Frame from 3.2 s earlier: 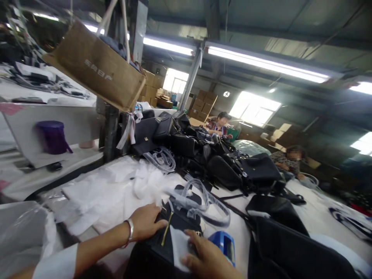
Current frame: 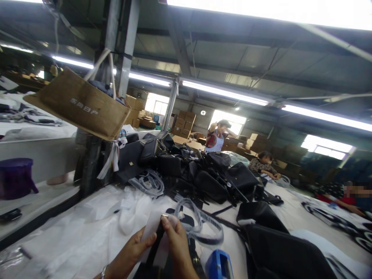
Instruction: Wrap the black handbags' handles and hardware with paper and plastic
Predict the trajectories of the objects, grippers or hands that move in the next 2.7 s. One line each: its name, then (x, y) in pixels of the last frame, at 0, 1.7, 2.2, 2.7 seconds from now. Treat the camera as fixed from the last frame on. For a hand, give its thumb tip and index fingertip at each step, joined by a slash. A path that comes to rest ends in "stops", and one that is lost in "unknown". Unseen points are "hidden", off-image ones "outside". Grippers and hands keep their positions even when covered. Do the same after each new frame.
black handbag with gold zipper and wrapped handles: (166, 262) (187, 245) (188, 240) (187, 249)

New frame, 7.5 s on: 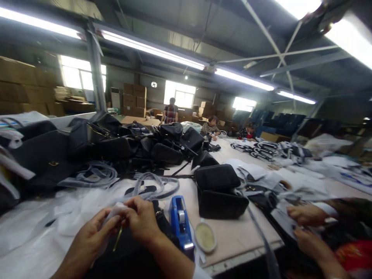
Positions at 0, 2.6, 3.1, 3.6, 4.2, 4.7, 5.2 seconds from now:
black handbag with gold zipper and wrapped handles: (131, 252) (128, 236) (122, 237) (117, 230) (122, 222) (120, 230) (118, 238)
white wrapping paper sheet: (115, 216) (114, 221) (112, 215) (105, 218) (104, 218) (102, 219) (105, 230)
left hand: (123, 213)/(124, 210) (122, 211)/(123, 219) (121, 209)/(122, 217) (108, 208)/(116, 212) (104, 211)/(119, 209) (113, 220)/(123, 200) (96, 238)/(112, 238)
right hand: (120, 211)/(119, 211) (142, 225)/(137, 227) (128, 208)/(122, 208) (117, 205)/(118, 200) (125, 199)/(119, 194) (110, 211)/(107, 209) (114, 206)/(114, 200)

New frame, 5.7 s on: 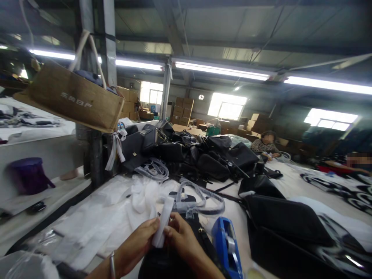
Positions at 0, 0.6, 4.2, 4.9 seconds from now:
black handbag with gold zipper and wrapped handles: (171, 260) (172, 256) (181, 255) (178, 250)
white wrapping paper sheet: (163, 222) (161, 219) (169, 223) (172, 222)
left hand: (163, 218)/(172, 219) (163, 220)/(171, 214) (174, 224)/(171, 235) (174, 226)/(172, 234)
right hand: (163, 229)/(163, 220) (163, 226)/(162, 220) (195, 249)/(191, 251) (178, 226)/(179, 206)

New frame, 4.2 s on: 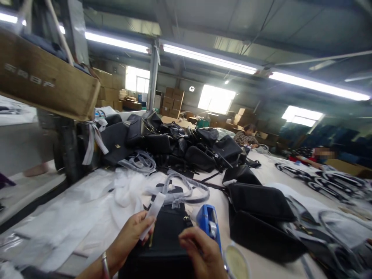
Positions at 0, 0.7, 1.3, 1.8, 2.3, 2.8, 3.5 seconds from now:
black handbag with gold zipper and wrapped handles: (164, 244) (161, 239) (161, 234) (164, 235) (173, 240) (169, 241) (156, 235)
white wrapping paper sheet: (152, 215) (157, 217) (147, 217) (149, 217) (149, 207) (145, 204) (144, 215)
left hand: (157, 215)/(155, 226) (157, 218)/(156, 225) (150, 216)/(150, 223) (150, 217)/(151, 224) (149, 228)/(148, 224) (153, 212)/(151, 214) (190, 213)/(190, 221)
right hand: (177, 238)/(174, 240) (162, 217)/(164, 197) (147, 213)/(144, 213) (159, 206)/(154, 201) (144, 217)/(148, 200) (186, 227)/(191, 219) (187, 226)/(187, 205)

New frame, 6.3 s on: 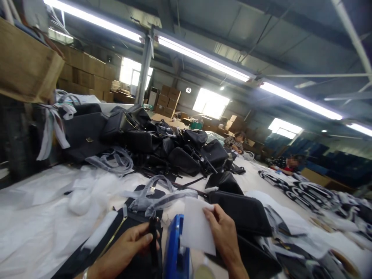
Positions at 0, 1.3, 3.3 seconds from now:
black handbag with gold zipper and wrapped handles: (119, 248) (117, 252) (130, 243)
white wrapping paper sheet: (198, 225) (156, 228) (166, 220)
left hand: (156, 233)/(161, 236) (163, 234)/(157, 208) unknown
right hand: (206, 209)/(208, 218) (171, 226)/(163, 229) (175, 217)/(174, 210)

